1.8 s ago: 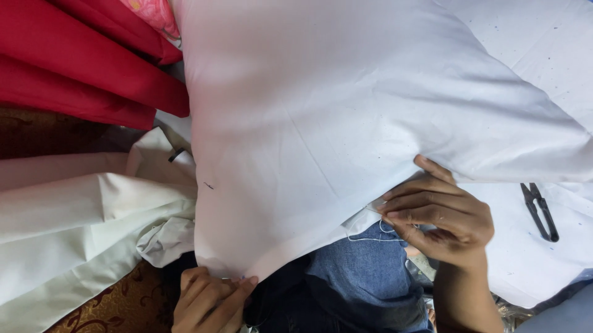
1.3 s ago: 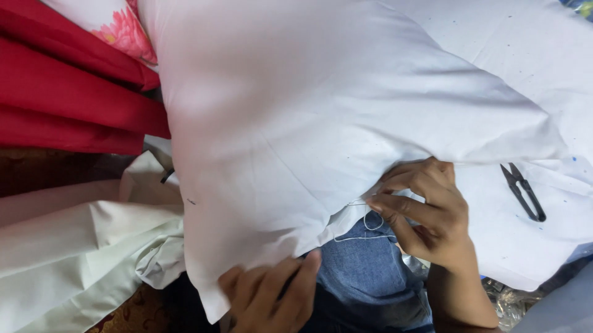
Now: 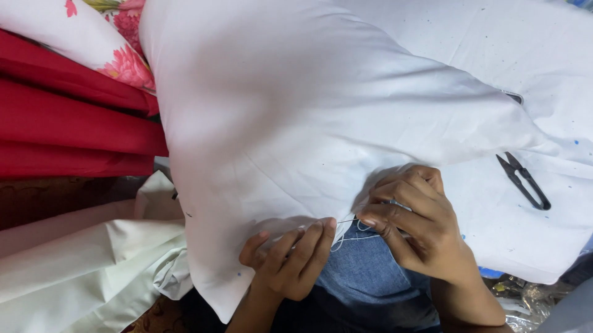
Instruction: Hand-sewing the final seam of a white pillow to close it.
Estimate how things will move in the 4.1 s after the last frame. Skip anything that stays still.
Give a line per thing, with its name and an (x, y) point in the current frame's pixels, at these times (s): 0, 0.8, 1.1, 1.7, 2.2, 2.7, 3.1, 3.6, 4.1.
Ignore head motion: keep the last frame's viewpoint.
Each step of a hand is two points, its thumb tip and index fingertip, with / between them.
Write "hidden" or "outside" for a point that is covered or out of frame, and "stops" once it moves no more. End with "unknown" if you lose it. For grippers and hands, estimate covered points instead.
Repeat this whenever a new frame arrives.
white pillow: (292, 130) (291, 126) (285, 125) (284, 125) (283, 124) (282, 124) (283, 123) stops
left hand: (333, 221)/(333, 226) (326, 223)/(331, 229) (325, 224)/(327, 232) (324, 229)/(326, 240) (324, 225)/(329, 235) (319, 224)/(328, 230) (317, 224)/(324, 234) (324, 223)/(326, 235) (324, 221)/(324, 229)
right hand: (373, 215)/(364, 217) (376, 215)/(358, 213) (373, 214)/(353, 214) (373, 212)/(352, 216) (362, 224)/(346, 214) (370, 219)/(352, 220) (371, 212)/(351, 220) (373, 210)/(351, 219) (366, 209)/(348, 220)

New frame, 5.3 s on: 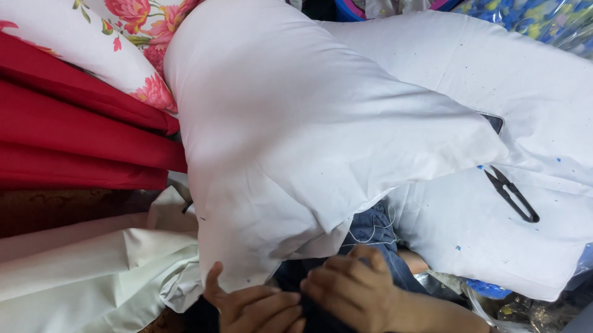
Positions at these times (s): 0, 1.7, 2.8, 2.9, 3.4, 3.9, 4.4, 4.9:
white pillow: (296, 141) (296, 138) (298, 138) (296, 138) (299, 138) (300, 134) (303, 132) (303, 130)
sewing needle with white thread: hidden hidden (502, 164) (494, 161) (492, 136) (529, 119) (546, 113) (549, 116)
left hand: (293, 313)/(300, 305) (273, 290)/(262, 298) (258, 320)/(249, 310) (280, 299)/(262, 277) (243, 280)/(254, 279) (278, 277)/(268, 267) (343, 224)/(333, 217) (305, 232)/(310, 219)

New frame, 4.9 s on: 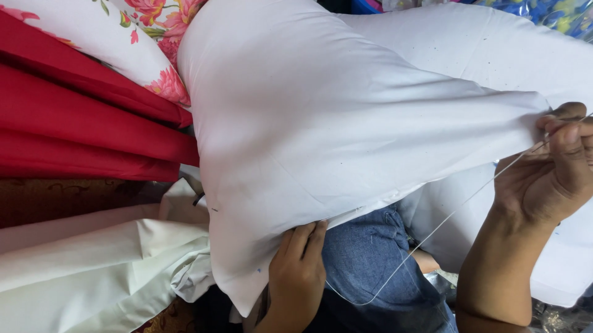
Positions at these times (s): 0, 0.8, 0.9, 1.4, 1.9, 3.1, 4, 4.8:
white pillow: (317, 130) (314, 130) (315, 130) (317, 129) (316, 132) (296, 112) (287, 108) (293, 113)
sewing needle with white thread: (580, 121) (572, 127) (573, 126) (575, 121) hidden (388, 158) (389, 144) (382, 139)
left hand: (316, 233)/(322, 221) (281, 249)/(292, 245) (272, 253)/(291, 251) (278, 273)/(293, 277) (311, 284)/(319, 277) (279, 211)/(292, 211) (291, 216)/(299, 229) (270, 235)/(273, 230)
right hand: (566, 124)/(562, 137) (570, 126)/(560, 136) (568, 126)/(559, 135) (565, 121)/(560, 131) (566, 154)/(555, 149) (384, 159)/(386, 157) (389, 141)/(393, 141) (384, 135)/(383, 133)

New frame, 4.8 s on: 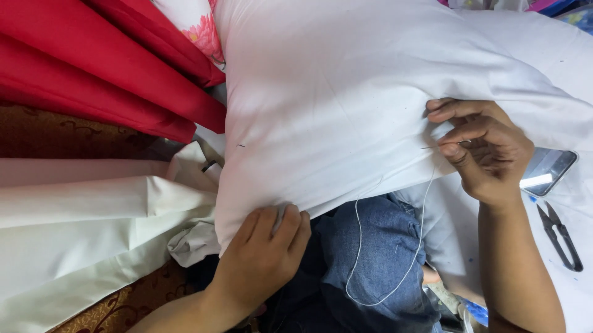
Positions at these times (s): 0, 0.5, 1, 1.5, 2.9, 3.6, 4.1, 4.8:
white pillow: (350, 97) (354, 99) (350, 92) (351, 101) (358, 114) (357, 110) (354, 96) (350, 104)
sewing needle with white thread: (440, 146) (466, 117) hidden hidden (472, 135) (480, 122) (483, 113) (493, 116)
left hand: (297, 222)/(300, 217) (276, 244)/(276, 245) (235, 235)/(258, 217) (224, 237)/(236, 243) (333, 244)/(354, 248) (321, 240)/(326, 240) (322, 227)/(314, 238) (323, 253)/(323, 240)
right hand: (445, 142)/(443, 140) (480, 118)/(527, 121) (469, 135)/(489, 134) (483, 135)/(457, 139) (484, 147)/(486, 141) (491, 138)/(494, 131) (492, 132)/(497, 127) (503, 134)/(504, 130)

